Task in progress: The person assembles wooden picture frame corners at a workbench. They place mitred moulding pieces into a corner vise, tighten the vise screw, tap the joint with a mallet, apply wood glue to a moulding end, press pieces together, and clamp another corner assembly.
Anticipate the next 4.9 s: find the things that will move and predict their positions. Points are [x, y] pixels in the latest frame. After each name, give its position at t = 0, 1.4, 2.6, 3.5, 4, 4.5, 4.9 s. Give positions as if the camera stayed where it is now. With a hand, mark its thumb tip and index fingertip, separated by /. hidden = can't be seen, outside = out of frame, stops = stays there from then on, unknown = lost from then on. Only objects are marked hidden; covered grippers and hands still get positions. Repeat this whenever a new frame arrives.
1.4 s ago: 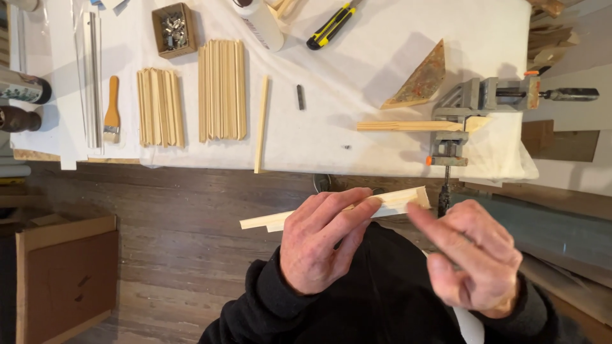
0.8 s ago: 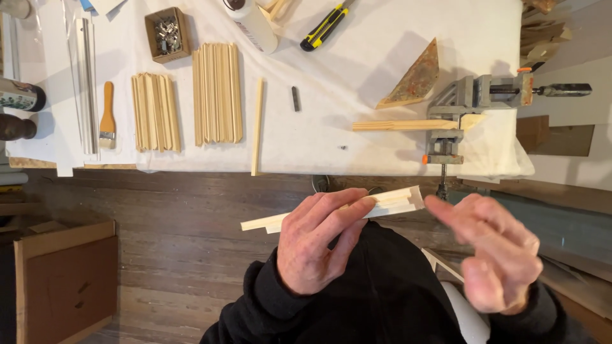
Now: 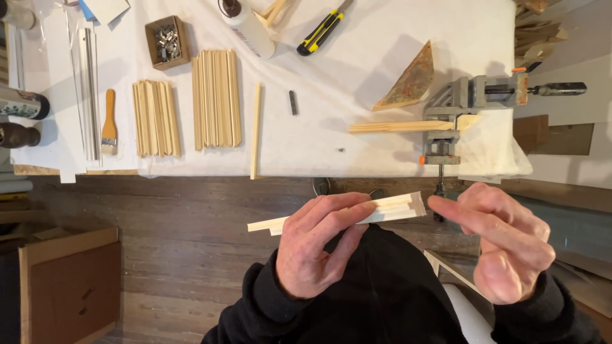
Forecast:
wooden moulding strip: [373, 204] [366, 197] [313, 184] [432, 191] [475, 188] [452, 185] [486, 191]
wooden moulding strip: [371, 216] [361, 209] [308, 193] [505, 182] [559, 185] [538, 194] [485, 199]
left hand: [364, 226]/[369, 205] [354, 217]/[356, 197] [308, 197]/[310, 182] [493, 193]/[505, 176] [540, 195]/[558, 177] [519, 201]/[541, 184] [469, 200]/[485, 188]
right hand: [480, 241]/[455, 197] [465, 215]/[414, 202] [394, 211]/[375, 205] [550, 194]/[554, 204] [579, 200]/[583, 203] [565, 206]/[571, 210] [604, 201]/[565, 192]

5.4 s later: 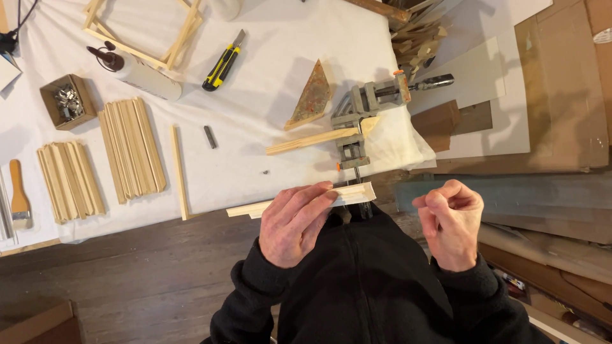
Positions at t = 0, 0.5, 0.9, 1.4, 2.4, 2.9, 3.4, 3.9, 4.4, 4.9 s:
wooden moulding strip: [339, 193] [360, 184] [377, 174] [385, 168] [341, 118] [350, 71] [348, 69] [348, 71] [350, 69] [348, 64]
wooden moulding strip: [339, 201] [346, 200] [353, 196] [367, 195] [384, 180] [333, 149] [323, 156] stops
rusty triangular plate: [312, 98] [312, 98] [312, 98] [312, 98] [312, 98] [312, 98] [312, 98] [312, 98] [329, 88] [342, 95]
left hand: [328, 206]/[330, 193] [349, 197]/[352, 184] [363, 188]/[369, 173] [367, 183]/[376, 166] [375, 168]/[387, 153] [326, 137]/[333, 121] [327, 138]/[320, 136] [307, 117]/[308, 113] [317, 95]/[313, 72] [332, 99]/[332, 77]
right hand: [431, 194]/[433, 204] [475, 169]/[467, 188] [466, 175]/[471, 182] [501, 160]/[494, 184] [361, 134]/[343, 118] [346, 66]/[349, 47] [343, 61]/[348, 44] [344, 64]/[347, 50] [351, 66]/[351, 48] [349, 61]/[345, 47]

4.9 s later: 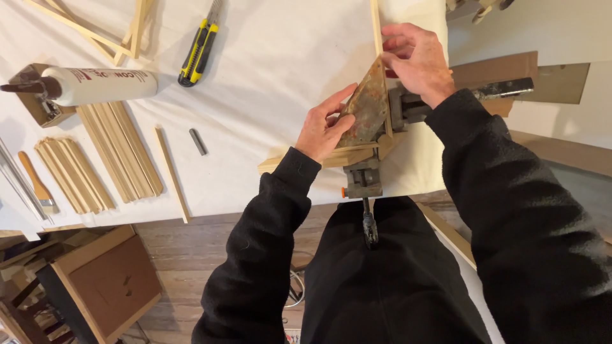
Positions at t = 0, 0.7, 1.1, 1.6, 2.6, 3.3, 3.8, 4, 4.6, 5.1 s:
wooden moulding strip: [381, 63] [380, 61] [380, 60] [382, 59] [365, 68] stops
wooden moulding strip: [342, 150] [342, 150] [342, 150] [342, 150] [333, 147] [322, 149] [307, 150] [297, 154] stops
rusty triangular plate: [366, 110] [367, 114] [367, 114] [370, 111] [350, 131] [343, 126] [344, 117] [347, 112] [355, 110] [356, 111]
left hand: [351, 117]/[355, 86] [350, 123]/[357, 90] [350, 123]/[354, 92] [352, 122]/[356, 92] [297, 171]/[306, 149] [299, 170]/[304, 160] [333, 170]/[350, 156] [340, 167]/[357, 151] [347, 163]/[356, 154] [348, 164]/[355, 154]
right hand: [384, 57]/[381, 33] [385, 56]/[381, 32] [385, 56]/[382, 30] [386, 54]/[384, 31] [366, 152]/[332, 124] [356, 142]/[347, 122] [357, 139]/[351, 122] [360, 135]/[355, 122] [359, 237]/[376, 224] [358, 236]/[374, 224]

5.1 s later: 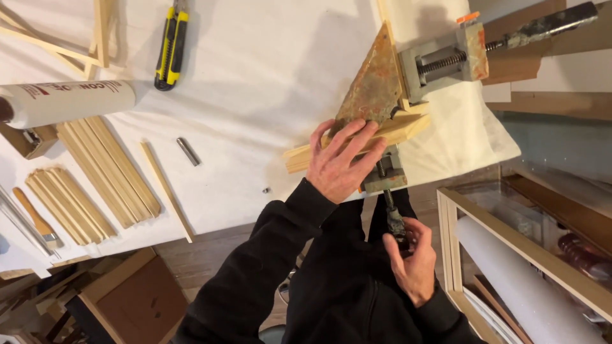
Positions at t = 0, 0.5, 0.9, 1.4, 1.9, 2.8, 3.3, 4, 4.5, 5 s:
wooden moulding strip: [389, 33] [389, 33] [389, 33] [389, 33] [389, 33] [384, 19] [377, 28] stops
black vise screw handle: [555, 23] [555, 23] [555, 23] [555, 23] [555, 23] hidden hidden [536, 40] [534, 34] [522, 43]
left hand: [372, 153]/[380, 140] [371, 155]/[378, 141] [373, 156]/[380, 144] [371, 157]/[380, 143] [392, 162]/[396, 133] [402, 152]/[403, 113] [399, 151]/[402, 114] [395, 150]/[402, 116] stops
right hand: [390, 235]/[407, 219] [410, 225]/[385, 227] [405, 222]/[380, 222] [406, 211]/[384, 233] [448, 172]/[441, 175] outside [473, 12]/outside [527, 73]/[533, 34] [522, 54]/[523, 28] [513, 30]/[509, 52]

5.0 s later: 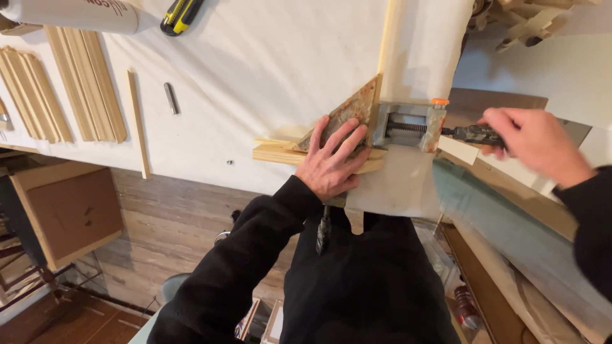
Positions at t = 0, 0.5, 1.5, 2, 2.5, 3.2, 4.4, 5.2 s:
wooden moulding strip: [290, 144] [290, 144] [290, 144] hidden hidden [308, 156] [301, 154] [302, 153]
rusty triangular plate: [356, 111] [356, 110] [362, 111] [358, 104] [350, 107] [340, 121] stops
thick mitred wooden block: [298, 158] [298, 158] [298, 158] [298, 158] [298, 158] [313, 163] stops
black vise screw handle: [323, 233] [323, 233] [323, 233] [328, 235] [325, 242] hidden [334, 250] [334, 250]
left hand: [352, 175]/[367, 150] [352, 176]/[365, 151] [348, 175]/[360, 151] [349, 174]/[361, 148] [343, 170]/[355, 148] [271, 138]/[286, 125] [268, 150]/[284, 142] [266, 148]/[284, 141]
right hand: [485, 119]/[477, 135] [485, 129]/[478, 132] [455, 174]/[476, 167] [338, 229]/[318, 240] [322, 233]/[335, 238] [305, 182]/[357, 169] [309, 182]/[339, 166] [308, 182]/[339, 165]

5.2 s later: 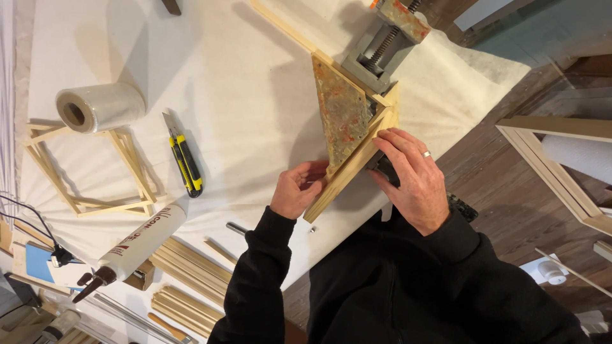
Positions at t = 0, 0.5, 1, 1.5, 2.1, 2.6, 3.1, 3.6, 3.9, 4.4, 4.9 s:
wooden moulding strip: [350, 156] [351, 153] [347, 154] [378, 116] hidden hidden hidden hidden hidden hidden hidden
rusty triangular plate: [340, 110] [340, 110] [340, 110] [340, 110] [326, 84] [328, 84] [328, 85] [326, 86] stops
thick mitred wooden block: [356, 161] [357, 158] [356, 156] [375, 137] [370, 152] [378, 151] [374, 155] [366, 161] stops
black vise screw handle: [462, 207] [462, 207] [462, 207] [462, 207] [462, 207] [462, 207] hidden hidden hidden [459, 199] [450, 203]
left hand: [321, 182]/[328, 163] [322, 180]/[327, 162] [321, 180]/[326, 162] [349, 163]/[367, 123] [365, 168]/[388, 110] [370, 171]/[393, 110] [373, 172]/[392, 115] [372, 172]/[389, 116] stops
right hand: [371, 175]/[376, 138] [384, 152]/[402, 119] [371, 144]/[396, 101] [370, 152]/[396, 103] [372, 153]/[397, 104] [415, 125]/[421, 128] [382, 161]/[412, 131] [400, 164]/[374, 148] [399, 166]/[375, 150] [451, 199]/[465, 174] [457, 210]/[459, 190]

